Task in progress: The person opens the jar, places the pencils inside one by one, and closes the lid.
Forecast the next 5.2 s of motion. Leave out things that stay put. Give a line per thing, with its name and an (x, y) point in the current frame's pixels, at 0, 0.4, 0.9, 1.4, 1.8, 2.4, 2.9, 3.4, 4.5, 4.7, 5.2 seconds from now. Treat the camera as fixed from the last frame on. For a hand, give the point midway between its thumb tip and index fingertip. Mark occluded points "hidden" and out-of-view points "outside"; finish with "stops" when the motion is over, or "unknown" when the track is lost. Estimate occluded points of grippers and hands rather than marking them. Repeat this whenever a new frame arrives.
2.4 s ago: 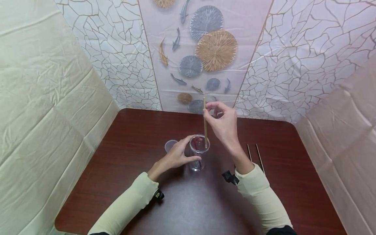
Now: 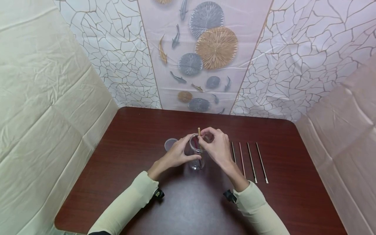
right hand: (204, 136) (203, 137) (204, 139) (202, 141) (202, 140) (200, 134) (199, 134) (199, 137) (209, 130) (214, 128) (228, 129)

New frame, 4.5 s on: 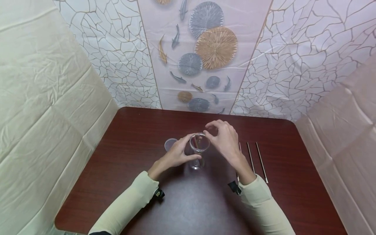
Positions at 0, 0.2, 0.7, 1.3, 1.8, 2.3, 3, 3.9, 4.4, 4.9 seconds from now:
black pencil: (234, 159) (234, 159) (234, 159) (234, 159) (234, 159) (235, 162) (237, 163) (236, 159) (231, 150) (222, 140)
right hand: (209, 130) (214, 128) (228, 129) (236, 137) (236, 143) (236, 145) (236, 146) (235, 141) (231, 130) (228, 119)

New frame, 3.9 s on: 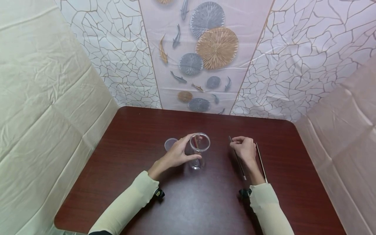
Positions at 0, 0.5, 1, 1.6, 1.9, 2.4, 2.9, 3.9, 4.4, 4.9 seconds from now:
black pencil: (237, 159) (233, 149) (228, 137) (219, 131) (216, 128) (217, 124) (210, 128) (199, 142) (198, 148) (196, 151)
right hand: (235, 141) (232, 131) (229, 119) (224, 114) (225, 112) (226, 108) (219, 113) (204, 127) (201, 135) (198, 139)

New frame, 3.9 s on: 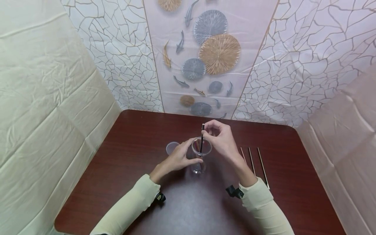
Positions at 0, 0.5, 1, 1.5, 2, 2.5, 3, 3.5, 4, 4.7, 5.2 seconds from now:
black pencil: (201, 145) (200, 151) (198, 155) stops
right hand: (206, 131) (203, 139) (200, 142) (200, 142) (200, 138) (200, 138) (200, 139) (199, 139) (200, 139) (201, 137) (209, 129)

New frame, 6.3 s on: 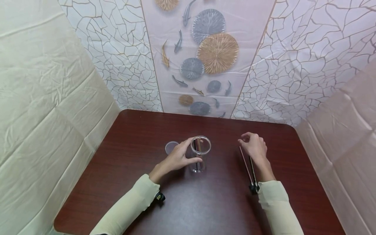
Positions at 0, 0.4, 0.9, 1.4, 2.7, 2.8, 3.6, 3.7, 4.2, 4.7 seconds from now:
dark red pencil: (246, 166) (246, 166) (240, 150) (239, 150) (237, 136) (236, 135) (226, 122) (225, 121) (217, 124) (207, 133)
right hand: (243, 138) (244, 145) (244, 152) (244, 151) (240, 122) (240, 121) (234, 111) (234, 110) (226, 111) (214, 121)

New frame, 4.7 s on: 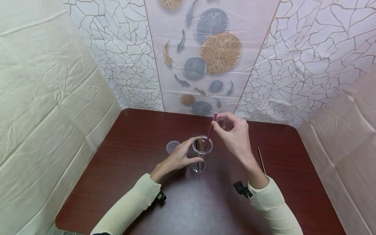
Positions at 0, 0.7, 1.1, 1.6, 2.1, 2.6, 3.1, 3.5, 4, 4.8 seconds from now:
dark red pencil: (210, 133) (205, 141) (204, 146) (202, 150) (201, 152) stops
right hand: (217, 121) (209, 129) (206, 133) (205, 138) (205, 136) (209, 133) (218, 126) (228, 124) (242, 127) (250, 142)

